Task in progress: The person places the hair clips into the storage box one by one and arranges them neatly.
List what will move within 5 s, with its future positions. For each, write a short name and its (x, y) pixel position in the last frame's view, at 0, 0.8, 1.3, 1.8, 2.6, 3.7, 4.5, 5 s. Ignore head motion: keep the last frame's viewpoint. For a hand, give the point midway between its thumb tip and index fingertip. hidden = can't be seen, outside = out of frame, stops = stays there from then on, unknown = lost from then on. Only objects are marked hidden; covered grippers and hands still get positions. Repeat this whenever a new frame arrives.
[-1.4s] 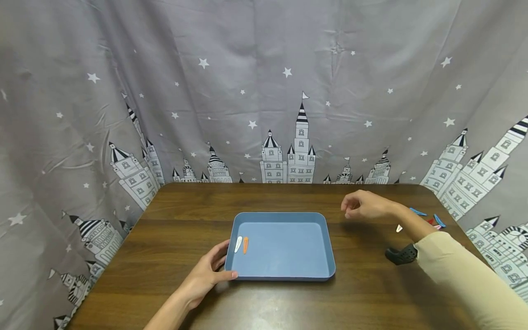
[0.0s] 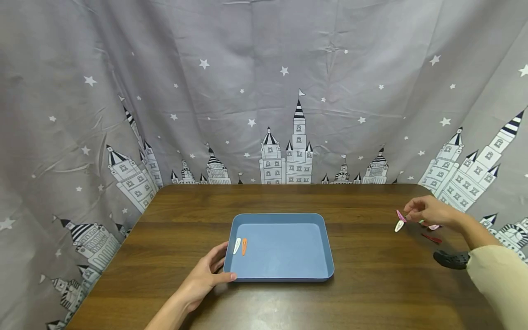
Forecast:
red hair clip: (431, 238) (431, 238) (431, 233) (427, 230) (420, 225) (393, 213) (366, 210) (352, 212)
right hand: (394, 215) (419, 227) (423, 234) unknown

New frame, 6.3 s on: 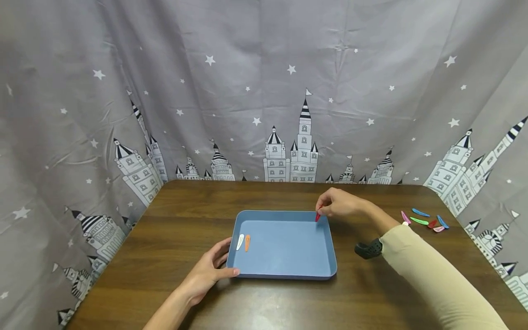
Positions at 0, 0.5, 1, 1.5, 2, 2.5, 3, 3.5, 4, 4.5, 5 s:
red hair clip: (318, 216) (301, 222) (287, 227) (269, 234) (257, 242) stops
right hand: (309, 213) (293, 217) (277, 223) (260, 229) (248, 237) (244, 240) (244, 239) (246, 237) (254, 233) (267, 227) (282, 221)

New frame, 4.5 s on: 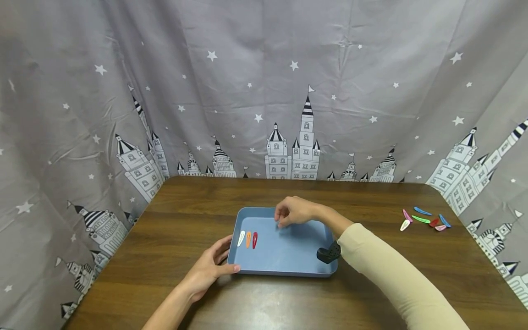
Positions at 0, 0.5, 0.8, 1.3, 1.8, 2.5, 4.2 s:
right hand: (268, 224) (283, 219) (292, 216) (310, 212) (329, 205) (353, 202) (423, 222)

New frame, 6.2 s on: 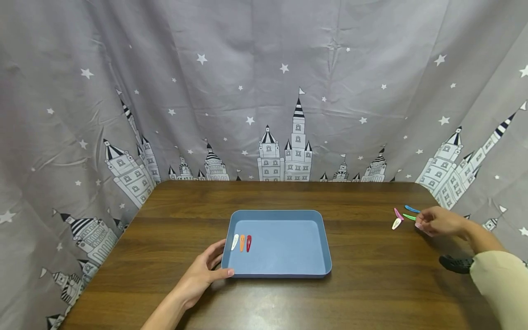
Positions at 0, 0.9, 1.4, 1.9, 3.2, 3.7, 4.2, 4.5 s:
light pink hair clip: hidden (392, 220) (365, 217) (348, 216) (310, 217) (295, 222) (271, 227) (261, 233)

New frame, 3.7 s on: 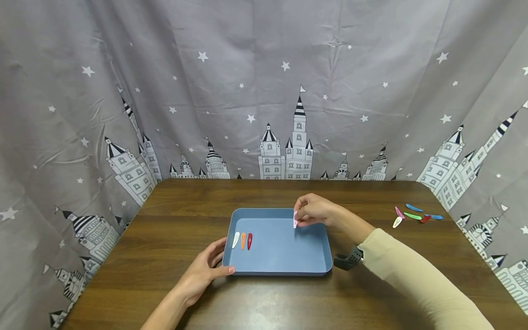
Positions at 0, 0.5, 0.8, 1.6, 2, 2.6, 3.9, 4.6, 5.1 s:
light pink hair clip: (295, 220) (272, 225) (262, 231) (255, 242) stops
right hand: (285, 215) (262, 221) (252, 226) (246, 237) (246, 237) (248, 235) (279, 219) (315, 211) (340, 204)

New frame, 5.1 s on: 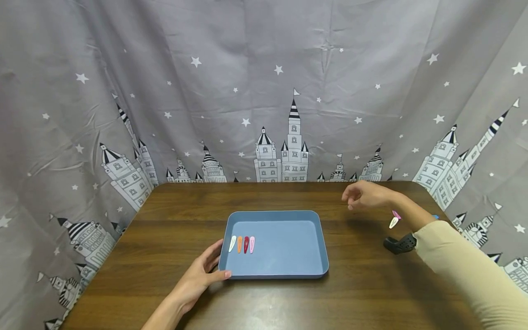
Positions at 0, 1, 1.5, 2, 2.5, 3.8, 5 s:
blue hair clip: (436, 217) (436, 217) (436, 217) (436, 217) (428, 216) (425, 212) (397, 204)
right hand: (335, 206) (362, 200) (393, 202) unknown

